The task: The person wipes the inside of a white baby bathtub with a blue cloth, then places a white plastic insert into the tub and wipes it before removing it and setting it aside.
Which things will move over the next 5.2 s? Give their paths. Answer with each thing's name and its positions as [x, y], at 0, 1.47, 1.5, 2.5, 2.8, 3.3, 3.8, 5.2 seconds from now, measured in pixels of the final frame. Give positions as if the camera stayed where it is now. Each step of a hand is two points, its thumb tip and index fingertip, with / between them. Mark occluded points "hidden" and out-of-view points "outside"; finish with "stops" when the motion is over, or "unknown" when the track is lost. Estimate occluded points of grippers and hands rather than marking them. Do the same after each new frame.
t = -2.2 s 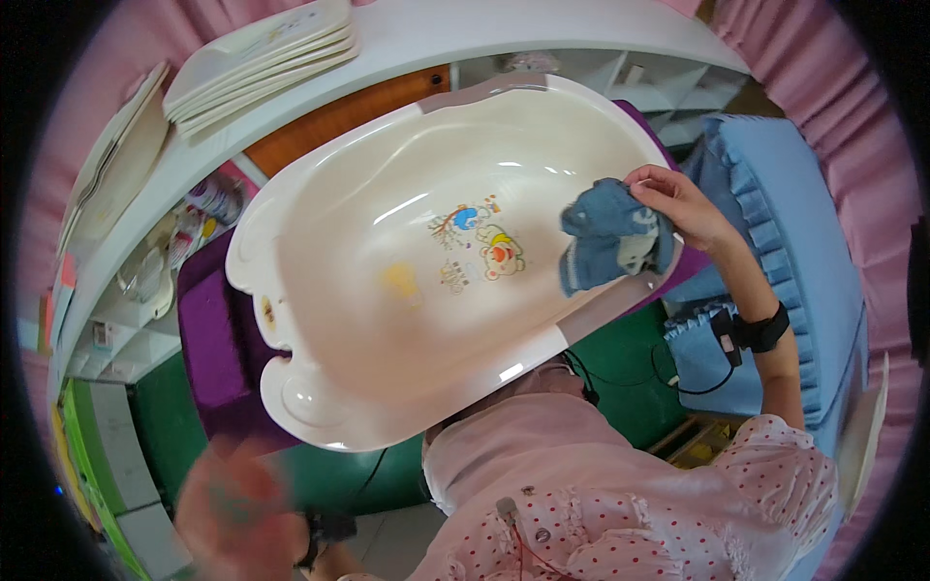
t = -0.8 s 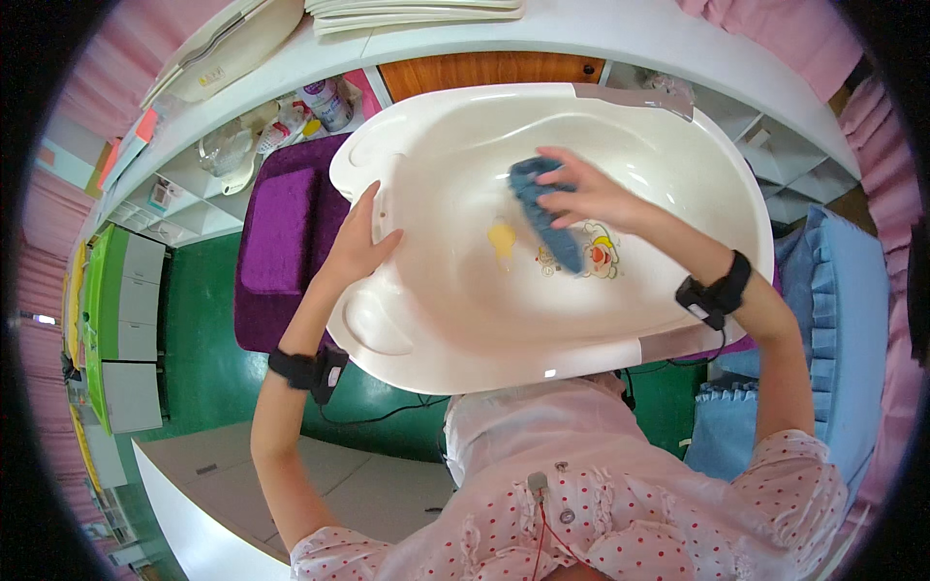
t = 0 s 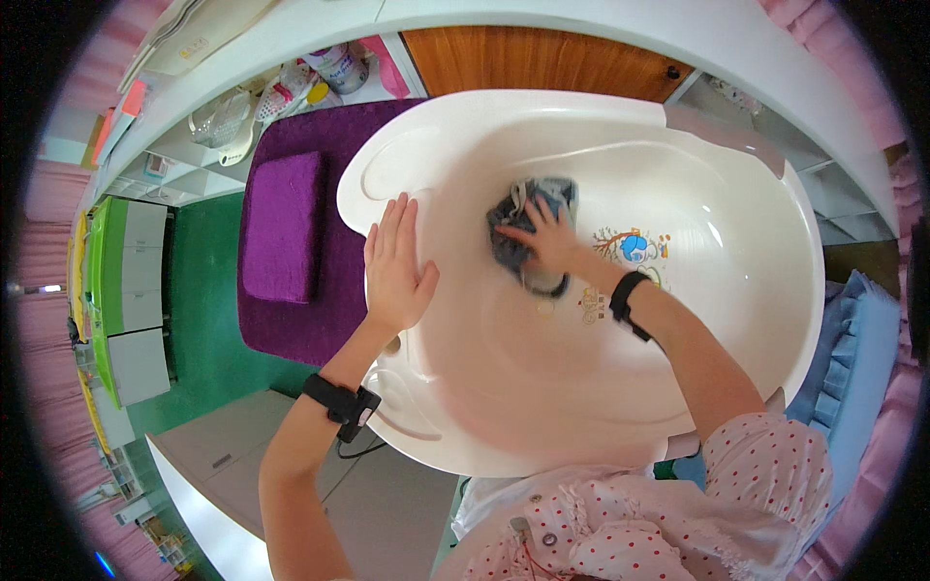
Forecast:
blue cloth: [532, 232] [507, 266] [506, 272] [511, 223] [473, 246] [505, 396] [645, 377] [666, 366]
right hand: [535, 254]/[505, 219] [518, 287]/[488, 244] [517, 293]/[487, 251] [494, 252]/[495, 195] [458, 274]/[472, 210] [541, 413]/[479, 393] [670, 387]/[627, 386] [682, 370]/[646, 373]

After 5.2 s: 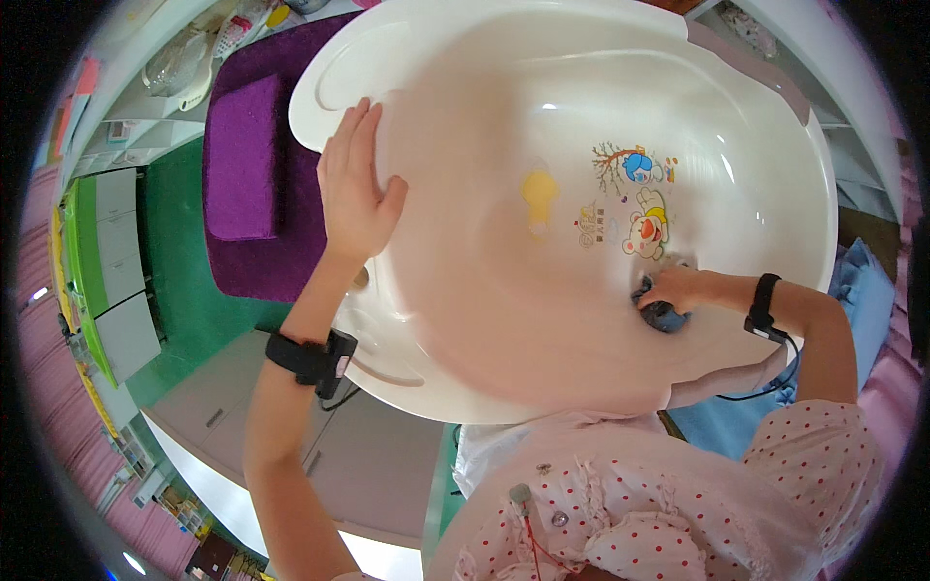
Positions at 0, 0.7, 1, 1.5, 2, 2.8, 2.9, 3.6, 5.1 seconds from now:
blue cloth: [661, 302] [572, 287] [701, 280] [510, 275] [598, 284] [695, 278] [682, 284] [502, 189] [685, 278]
right hand: [679, 308]/[640, 308] [584, 300]/[556, 281] [709, 295]/[691, 284] [520, 286]/[487, 279] [612, 299]/[593, 291] [681, 296]/[665, 281] [668, 302]/[651, 286] [495, 181]/[473, 162] [671, 299]/[652, 276]

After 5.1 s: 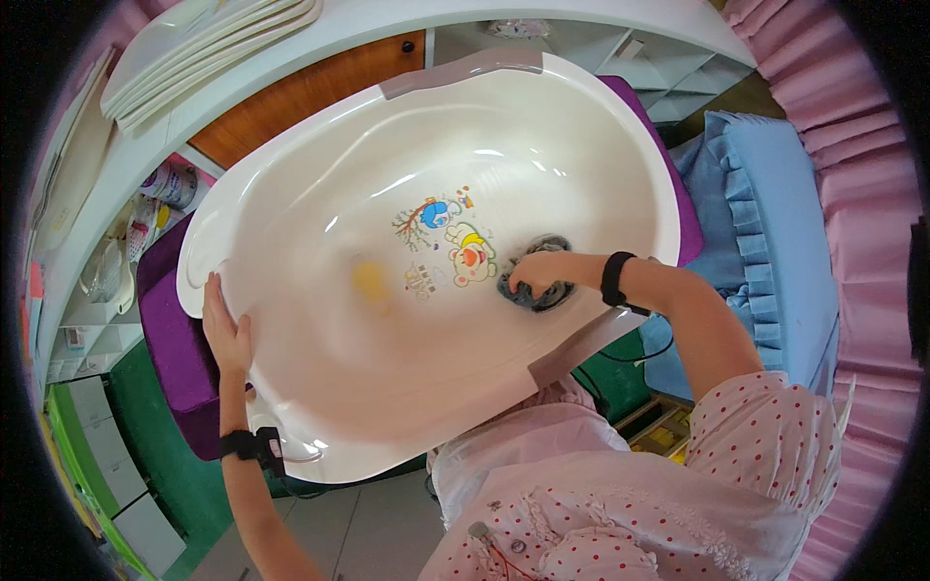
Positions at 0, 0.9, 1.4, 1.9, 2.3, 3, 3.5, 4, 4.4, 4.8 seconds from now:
blue cloth: [539, 275] [531, 281] [477, 164] [492, 201] [555, 272] [524, 202] [553, 274] [468, 309] [579, 255] [544, 163]
left hand: [240, 318]/[210, 277] [436, 299]/[421, 285] [444, 291]/[429, 278] [443, 292]/[429, 278] [448, 289]/[434, 275] [447, 293]/[432, 283] [446, 290]/[434, 279] [442, 290]/[431, 288] stops
right hand: [536, 300]/[510, 292] [547, 292]/[511, 305] [482, 164]/[456, 144] [503, 218]/[481, 205] [561, 297]/[539, 301] [523, 221]/[498, 218] [540, 295]/[518, 299] [479, 334]/[450, 351] [588, 268]/[581, 283] [564, 208]/[549, 208]

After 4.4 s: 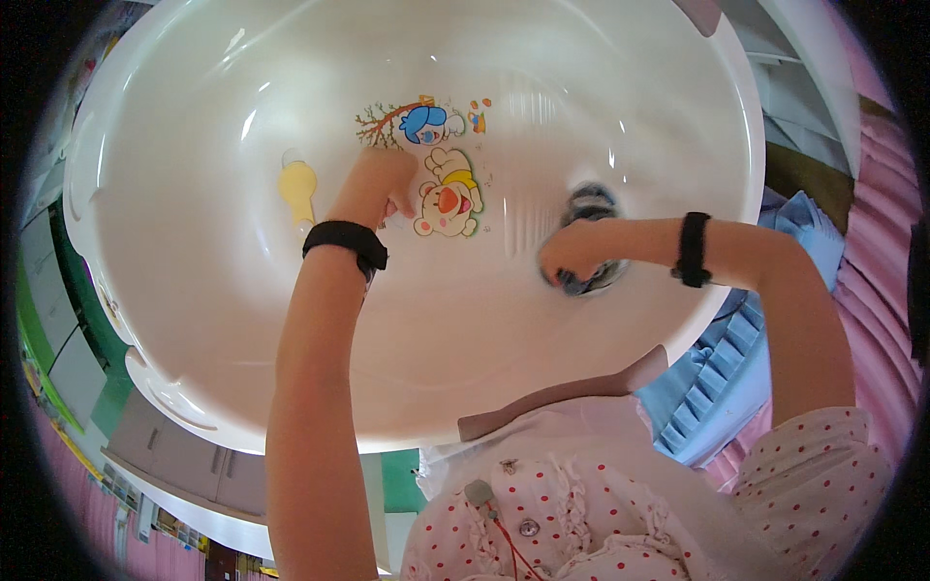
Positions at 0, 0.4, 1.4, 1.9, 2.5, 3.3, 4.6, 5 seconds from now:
blue cloth: [587, 243] [611, 115] [552, 293] [611, 84] [620, 290] [687, 178] [583, 355] [576, 422]
left hand: [402, 218]/[387, 209] [401, 219]/[387, 210] [408, 213]/[391, 205] [409, 212]/[393, 204] [407, 217]/[400, 188] [407, 206]/[409, 178] [176, 380]/[177, 381] [173, 375]/[180, 374]
right hand: [589, 265]/[572, 274] [603, 182]/[583, 170] [540, 334]/[521, 311] [622, 104]/[605, 96] [612, 335]/[585, 326] [678, 251]/[660, 230] [578, 350]/[574, 327] [564, 406]/[575, 381]

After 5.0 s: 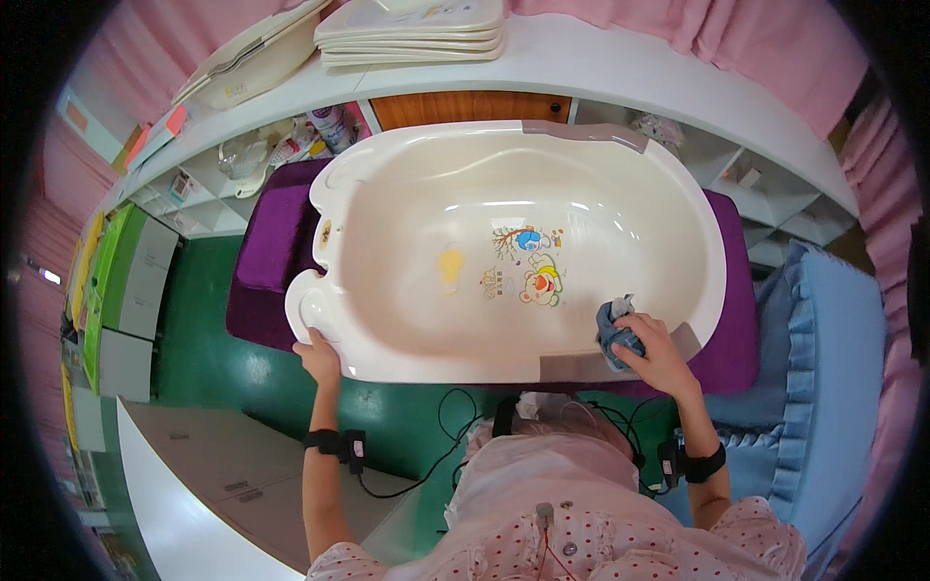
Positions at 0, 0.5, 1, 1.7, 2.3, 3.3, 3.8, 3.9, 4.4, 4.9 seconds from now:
blue cloth: [619, 333] [536, 389] [297, 385] [243, 323] [257, 253] stops
white baby bathtub with plastic insert: [254, 55] [254, 55] [254, 55] [254, 55] [254, 55] [254, 55] [254, 55] [254, 55] [222, 70] [220, 72]
left hand: [313, 326]/[309, 343] [333, 366]/[328, 365] [267, 423]/[270, 415] [207, 426]/[213, 424] [173, 368]/[178, 367] [171, 262]/[176, 262] [165, 143]/[167, 140] [164, 118]/[164, 114] [186, 91]/[185, 91] [182, 91]/[179, 97]
right hand: [616, 351]/[617, 326] [520, 402]/[527, 381] [300, 370]/[289, 359] [236, 329]/[243, 302] [278, 318]/[294, 292] [260, 278]/[263, 286] [279, 140]/[284, 142] [279, 93]/[289, 87] [296, 23]/[307, 6] [297, 28]/[311, 25]

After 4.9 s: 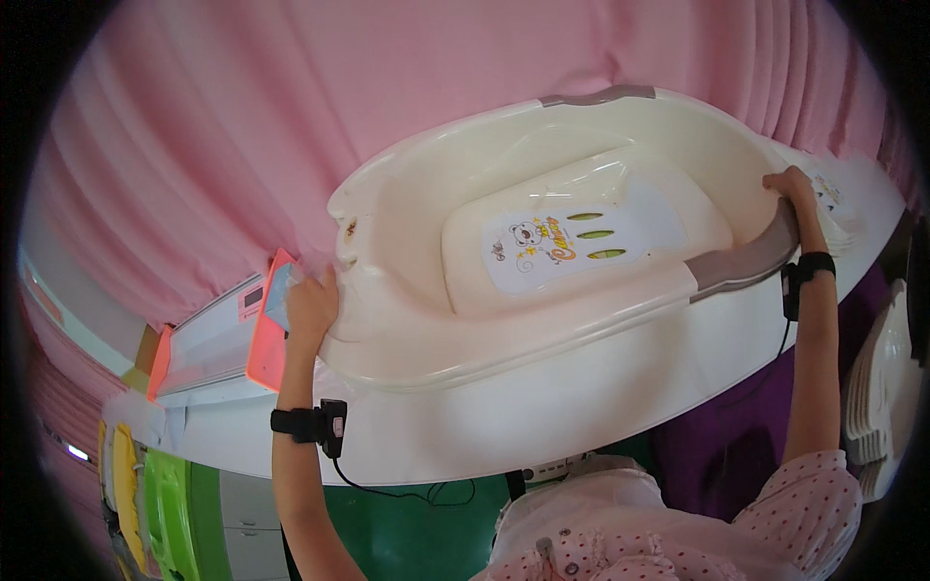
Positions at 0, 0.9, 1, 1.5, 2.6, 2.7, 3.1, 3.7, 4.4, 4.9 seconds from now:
white baby bathtub with plastic insert: [555, 237] [565, 225] [575, 224] [576, 253] [581, 231] [582, 225] [582, 233] [597, 245] [606, 226] [594, 219]
left hand: [334, 274]/[315, 289] [298, 259]/[298, 272] [302, 256]/[302, 274] [318, 262]/[310, 301] [315, 234]/[304, 273] [319, 239]/[309, 279] [308, 252]/[304, 284] [295, 243]/[296, 272] [316, 198]/[320, 226] [291, 200]/[291, 239]
right hand: [772, 186]/[785, 189] [799, 165]/[794, 164] [800, 173]/[798, 172] [783, 197]/[803, 211] [807, 191]/[815, 200] [810, 204]/[813, 214] [822, 233]/[824, 241] [843, 230]/[856, 238] [837, 234]/[847, 243] [795, 170]/[811, 181]

